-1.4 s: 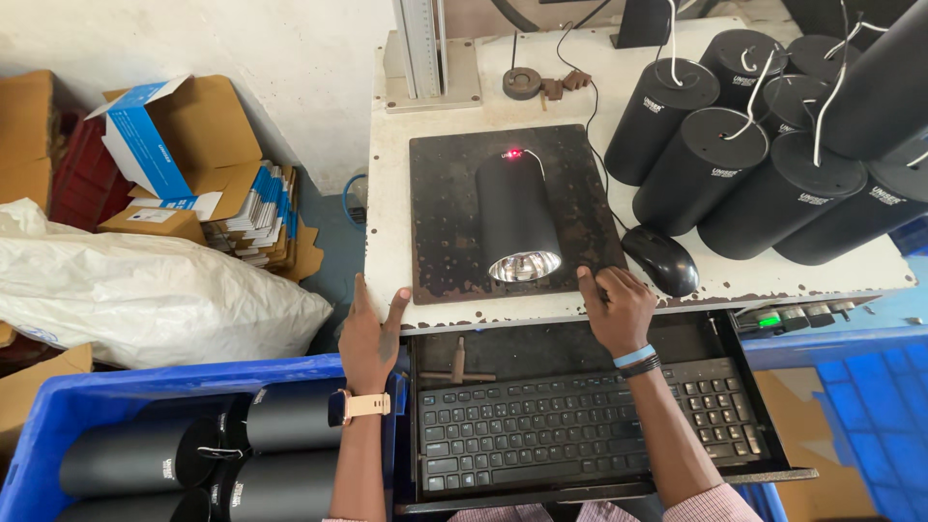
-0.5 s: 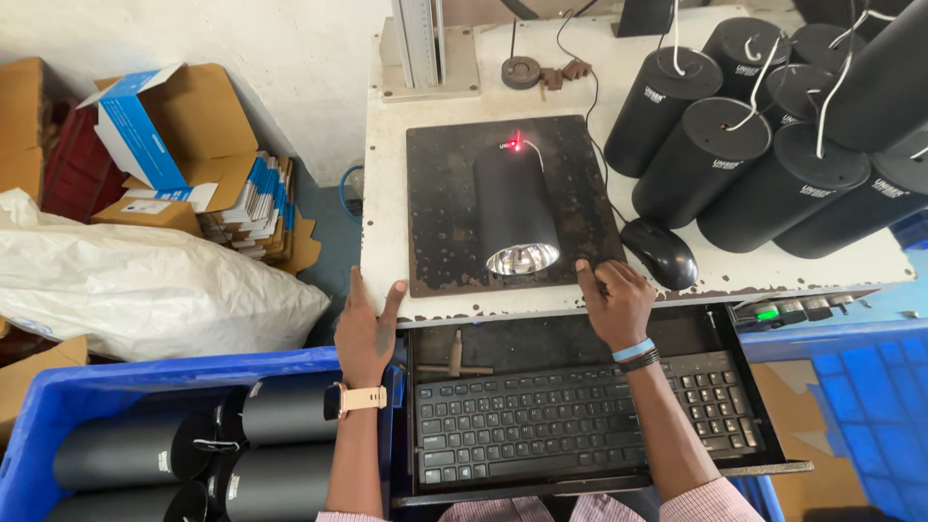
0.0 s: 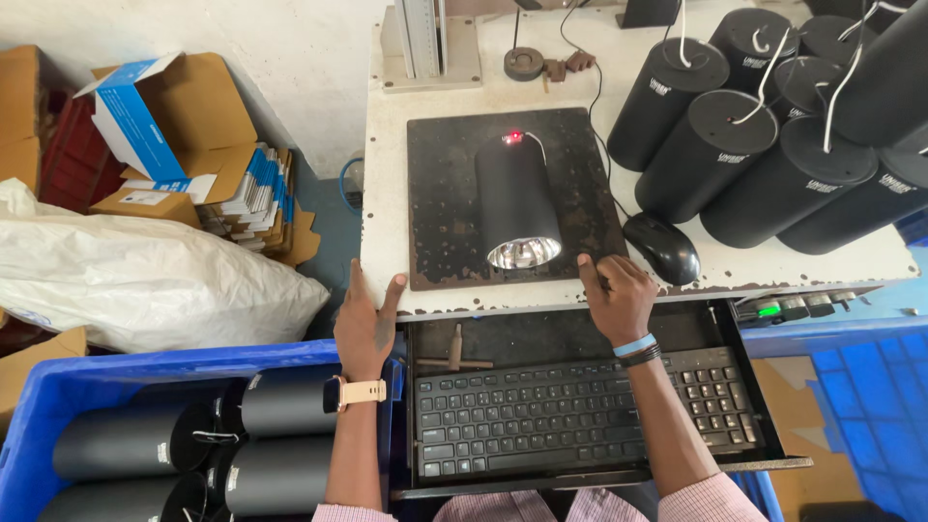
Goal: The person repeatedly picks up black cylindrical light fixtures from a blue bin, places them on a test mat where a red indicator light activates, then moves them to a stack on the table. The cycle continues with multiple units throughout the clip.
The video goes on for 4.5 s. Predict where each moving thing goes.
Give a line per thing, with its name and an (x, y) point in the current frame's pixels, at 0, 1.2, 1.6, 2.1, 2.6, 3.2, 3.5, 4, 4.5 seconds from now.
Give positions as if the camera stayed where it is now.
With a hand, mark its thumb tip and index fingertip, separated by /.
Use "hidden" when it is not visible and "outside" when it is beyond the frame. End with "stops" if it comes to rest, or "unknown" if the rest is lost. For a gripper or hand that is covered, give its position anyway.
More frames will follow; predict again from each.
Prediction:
right hand: (583, 258)/(604, 289) (583, 256)/(604, 286) (583, 257)/(605, 286) (583, 257)/(605, 287) (584, 256)/(607, 287) (584, 256)/(606, 286) (583, 256)/(607, 286) (584, 256)/(606, 287) (511, 182)/(568, 153)

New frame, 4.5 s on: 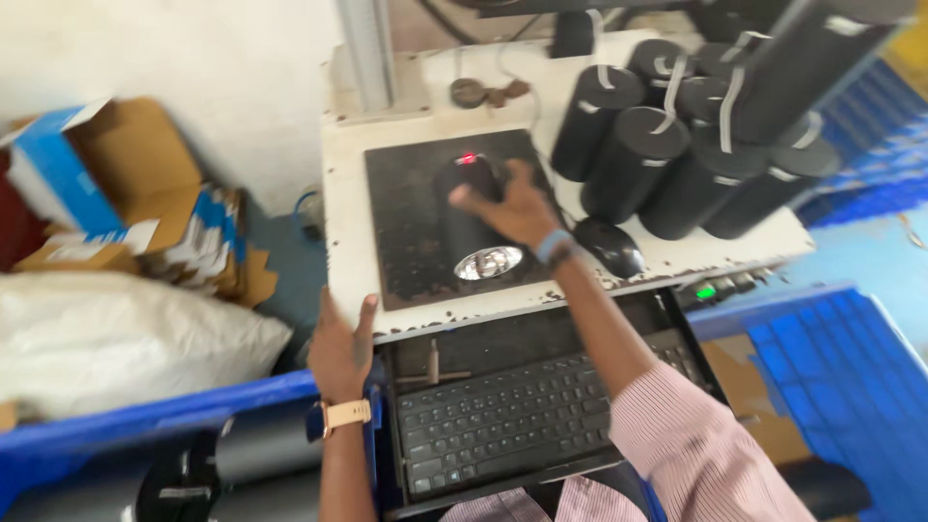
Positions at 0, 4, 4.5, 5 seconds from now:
black cylindrical light fixture: (478, 218) (676, 49) stops
black cylindrical light fixture: hidden (796, 334) (452, 241) (450, 235)
left hand: (376, 296)/(326, 287) (358, 315)/(296, 295) (452, 285)/(421, 253) (444, 285)/(413, 255)
right hand: (462, 200)/(510, 169) (792, 404)/(815, 352) (434, 254)/(486, 196) (467, 281)/(488, 216)

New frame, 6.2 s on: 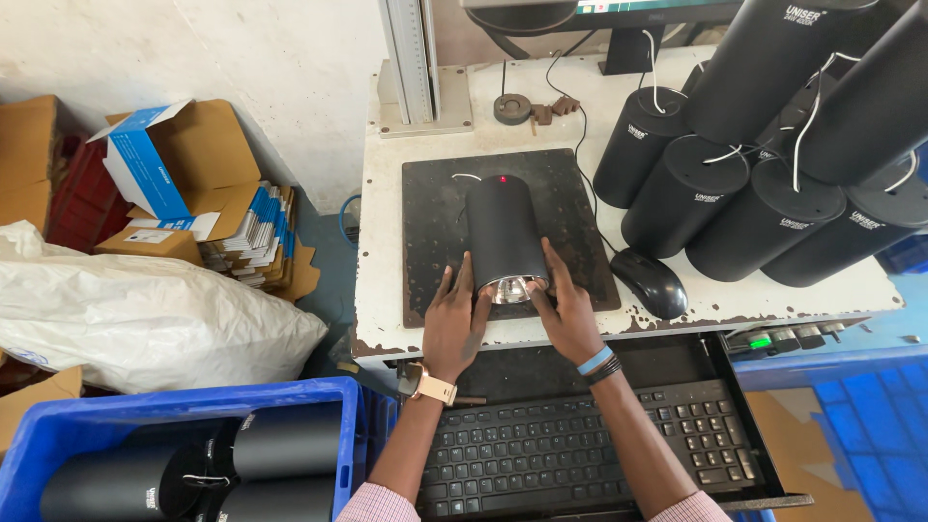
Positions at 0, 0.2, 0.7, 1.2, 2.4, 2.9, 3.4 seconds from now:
left hand: (489, 285)/(464, 252) (489, 285)/(463, 252) (488, 287)/(462, 255) (421, 287)/(382, 256) (377, 289)/(372, 299) stops
right hand: (530, 286)/(549, 237) (528, 287)/(548, 239) (529, 289)/(550, 240) (617, 404)/(621, 386) (570, 281)/(582, 300) (572, 281)/(583, 297) (567, 284)/(579, 291)

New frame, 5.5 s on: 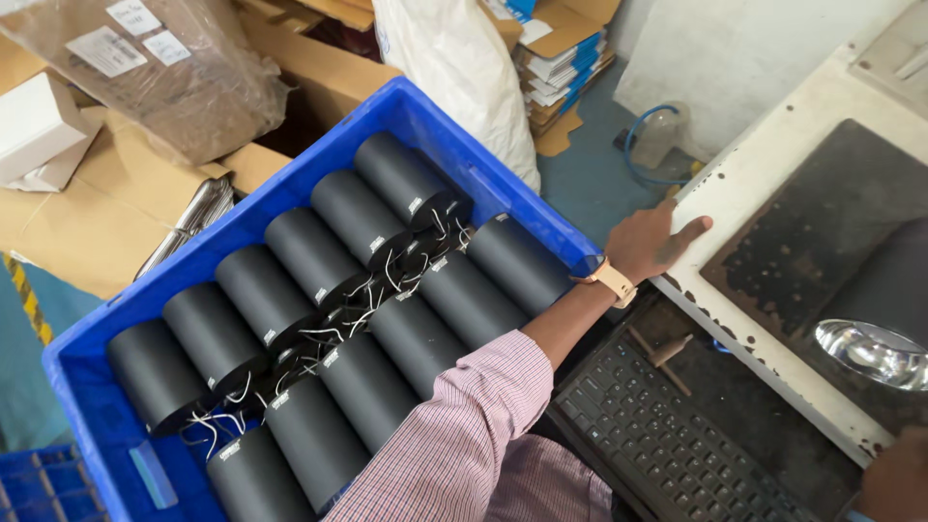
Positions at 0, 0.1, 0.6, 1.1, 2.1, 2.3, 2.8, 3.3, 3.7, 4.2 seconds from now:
black cylindrical light fixture: (887, 304) (887, 304) (887, 304) (887, 304) (887, 304) (887, 304) (887, 304) (890, 283) outside outside
left hand: (710, 223)/(682, 212) (713, 223)/(681, 209) (720, 226)/(679, 218) (682, 217)/(652, 208) (693, 215)/(659, 212) (692, 216)/(658, 212) (690, 218)/(653, 217) (687, 215)/(646, 208) (685, 220)/(639, 221) (676, 219)/(632, 218)
right hand: (892, 422)/(887, 415) (881, 409)/(876, 401) (832, 346)/(828, 333) (889, 426)/(888, 417) (906, 405)/(914, 388) (908, 404)/(917, 389) (898, 401)/(909, 389) (871, 237)/outside outside outside

